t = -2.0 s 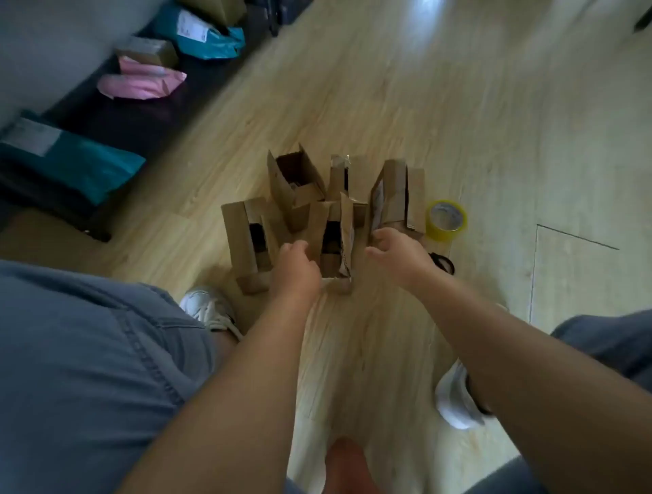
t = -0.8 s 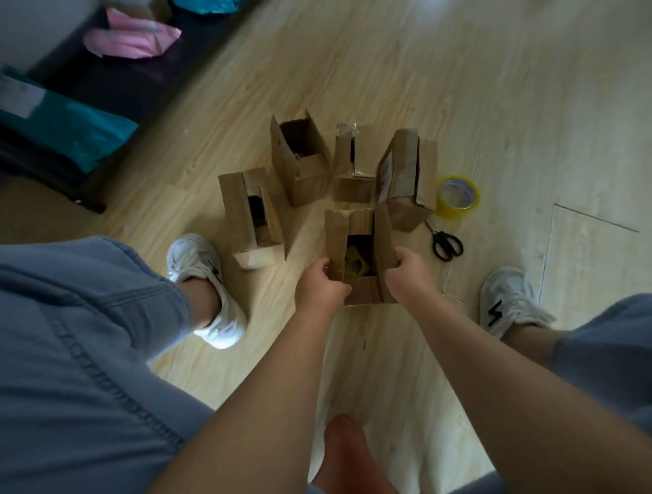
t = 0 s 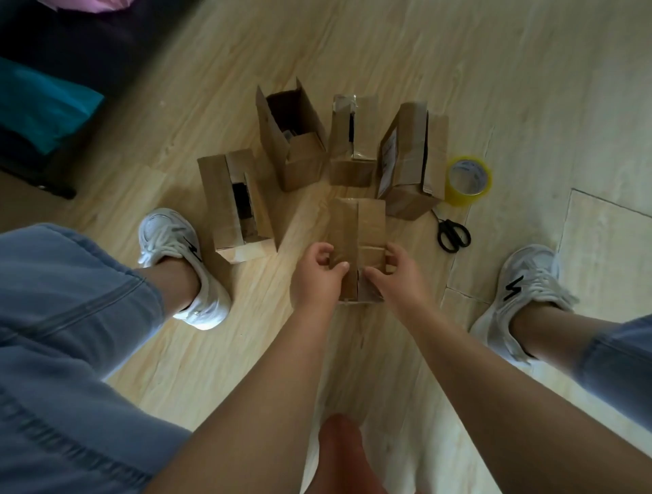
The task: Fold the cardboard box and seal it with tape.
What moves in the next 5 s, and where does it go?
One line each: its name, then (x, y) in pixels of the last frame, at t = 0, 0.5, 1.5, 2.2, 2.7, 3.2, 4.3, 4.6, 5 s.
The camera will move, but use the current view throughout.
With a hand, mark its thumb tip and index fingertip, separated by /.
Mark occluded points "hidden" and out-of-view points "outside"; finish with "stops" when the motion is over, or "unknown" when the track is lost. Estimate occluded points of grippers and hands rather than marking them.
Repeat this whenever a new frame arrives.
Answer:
small cardboard box: (357, 250) (349, 248) (343, 200) (351, 140) (344, 139) (351, 183) (366, 168) (376, 180) (383, 191)
left hand: (344, 258)/(333, 244) (355, 257)/(319, 237) (320, 198)/(305, 182) (336, 166)/(322, 130) (339, 127)/(281, 117) (330, 197)/(316, 171) (337, 206)/(324, 196) (343, 212)/(326, 201) (336, 230)/(331, 208)
right hand: (365, 263)/(382, 237) (363, 256)/(369, 252) (359, 228)/(387, 212) (423, 150)/(420, 145) (362, 181)/(361, 147) (379, 186)/(383, 164) (403, 202)/(408, 169) (411, 228)/(413, 183) (405, 247)/(415, 197)

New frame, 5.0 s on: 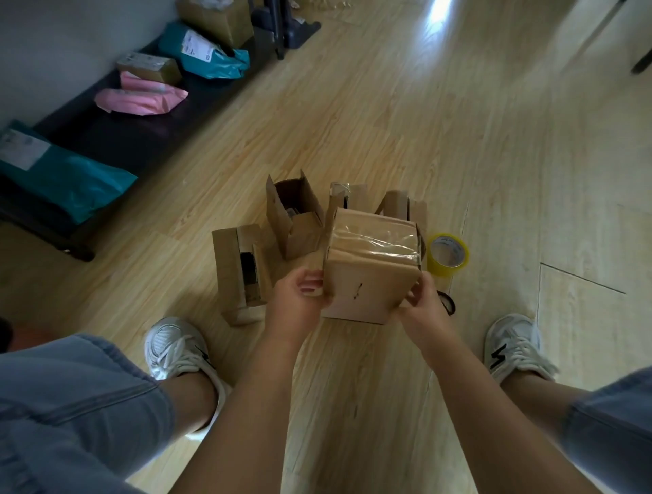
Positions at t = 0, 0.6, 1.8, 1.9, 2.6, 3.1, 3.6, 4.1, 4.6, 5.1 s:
small cardboard box: (372, 265) (391, 288) (349, 314) (346, 313) (333, 317) stops
yellow roll of packing tape: (447, 255) (447, 255) (447, 255) (447, 255) (447, 255) (447, 255) (446, 253) (454, 231) (398, 228) (364, 256)
left hand: (331, 297)/(327, 278) (351, 293)/(359, 270) (325, 311)/(334, 323) (328, 305)/(330, 314) (328, 290)/(314, 268) (417, 254)/(423, 236) (415, 251)/(421, 237) (407, 232)/(415, 219) (377, 213)/(362, 202) (339, 227)/(338, 222)
right hand: (392, 314)/(399, 270) (403, 334)/(395, 304) (360, 316)/(372, 309) (358, 319)/(369, 307) (393, 293)/(387, 282) (470, 270)/(461, 260) (443, 271)/(439, 268) (455, 247)/(451, 241) (409, 257)/(405, 234) (388, 283)/(377, 260)

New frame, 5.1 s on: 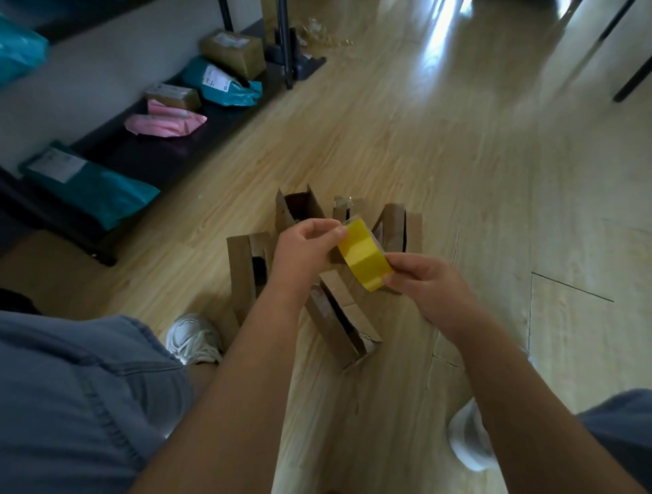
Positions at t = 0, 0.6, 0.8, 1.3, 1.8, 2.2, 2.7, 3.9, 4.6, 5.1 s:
yellow roll of packing tape: (364, 254) (362, 274) (355, 285) (365, 315) (360, 324) (351, 322) (352, 323) (350, 315) (353, 313) (392, 347)
left hand: (342, 227)/(341, 224) (336, 241)/(336, 250) (332, 245)/(333, 253) (321, 249)/(322, 252) (311, 244)/(311, 248) (312, 257)/(311, 261) (318, 266)/(318, 273) (322, 272)/(312, 271) (326, 273)/(328, 275) (318, 285)/(322, 294)
right hand: (384, 276)/(375, 256) (370, 277)/(368, 277) (356, 278)/(359, 283) (353, 281)/(381, 304) (350, 290)/(365, 317) (343, 295)/(360, 320) (342, 295)/(354, 322) (344, 289)/(354, 316) (345, 286)/(353, 316) (378, 312)/(406, 346)

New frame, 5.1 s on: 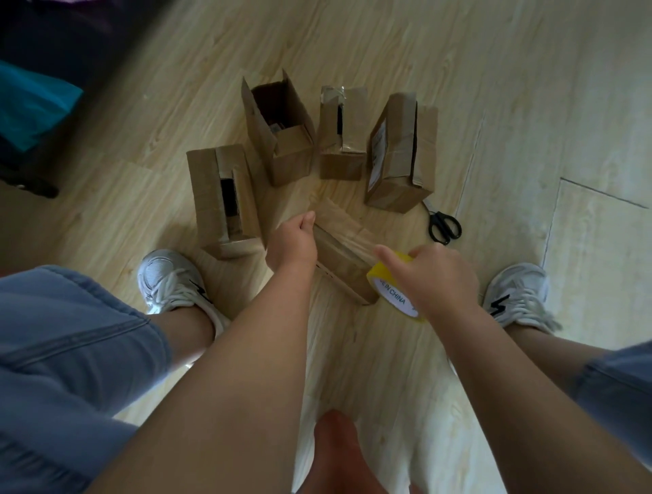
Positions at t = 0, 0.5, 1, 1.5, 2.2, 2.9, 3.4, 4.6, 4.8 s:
small cardboard box: (344, 252) (353, 256) (353, 255) (356, 255) (348, 251) (324, 239) (330, 232) (362, 237) (364, 232)
yellow roll of packing tape: (397, 286) (416, 300) (421, 297) (411, 295) (402, 285) (392, 281) (399, 290) (441, 268) (469, 272)
left hand: (305, 210)/(312, 220) (307, 215)/(312, 228) (307, 215)/(311, 231) (306, 216)/(305, 217) (343, 255)/(330, 221) (357, 273)/(354, 237) (352, 273)/(386, 216) (342, 274)/(349, 188) (344, 271)/(351, 185)
right hand: (380, 243)/(414, 282) (400, 264)/(428, 297) (414, 267)/(431, 291) (407, 272)/(424, 294) (403, 264)/(416, 286) (376, 256)/(390, 254) (382, 278)/(401, 290) (424, 238)/(452, 259) (435, 242)/(471, 265)

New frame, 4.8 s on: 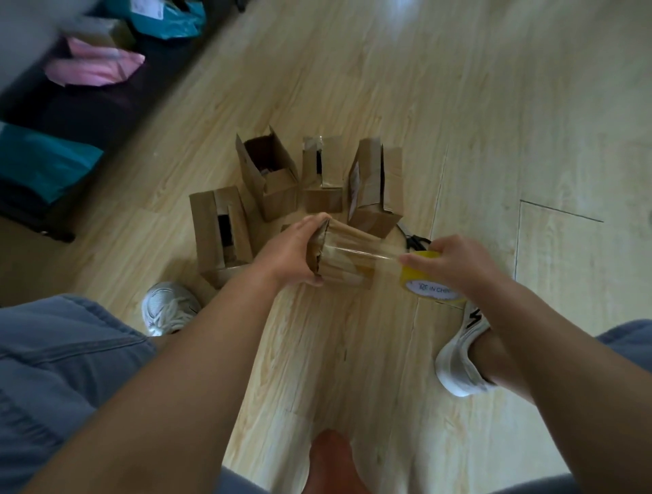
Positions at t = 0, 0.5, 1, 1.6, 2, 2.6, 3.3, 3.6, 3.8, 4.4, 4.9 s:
small cardboard box: (341, 252) (346, 250) (334, 244) (322, 242) (318, 241) (309, 238) (346, 257) (360, 258) (355, 258) (353, 261) (343, 262)
yellow roll of packing tape: (431, 277) (407, 268) (391, 262) (373, 261) (371, 263) (369, 259) (403, 268) (414, 259) (398, 256) stops
left hand: (325, 285)/(327, 212) (327, 283)/(326, 211) (320, 218)/(305, 208) (329, 234)/(325, 206) (323, 251)/(326, 208) (331, 268)/(336, 202) (324, 282)/(321, 211) (342, 281)/(334, 216) (331, 286)/(321, 217) (324, 270)/(338, 215) (313, 278)/(316, 222)
right hand: (399, 254)/(432, 272) (387, 250)/(412, 265) (372, 241)/(394, 258) (353, 239)/(375, 258) (351, 240)/(369, 252) (358, 252)/(369, 261) (374, 245)/(409, 265) (390, 241)/(418, 261) (374, 240)/(400, 255) (366, 243)/(393, 254) (363, 248)/(402, 256)

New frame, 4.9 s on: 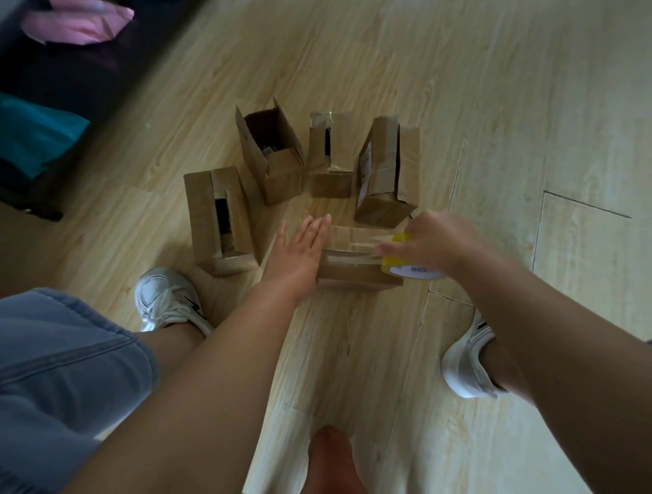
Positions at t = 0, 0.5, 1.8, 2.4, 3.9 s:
small cardboard box: (351, 256) (347, 251) (344, 241) (344, 238) (325, 242)
yellow roll of packing tape: (412, 258) (422, 253) (406, 259) (409, 261) (390, 256)
left hand: (318, 272)/(323, 211) (304, 262)/(317, 207) (340, 262)/(325, 219) (360, 277)/(365, 231) (342, 277)/(341, 199)
right hand: (375, 243)/(417, 254) (395, 235)/(424, 248) (392, 238)/(416, 261) (391, 240)/(415, 261) (374, 269)/(399, 265)

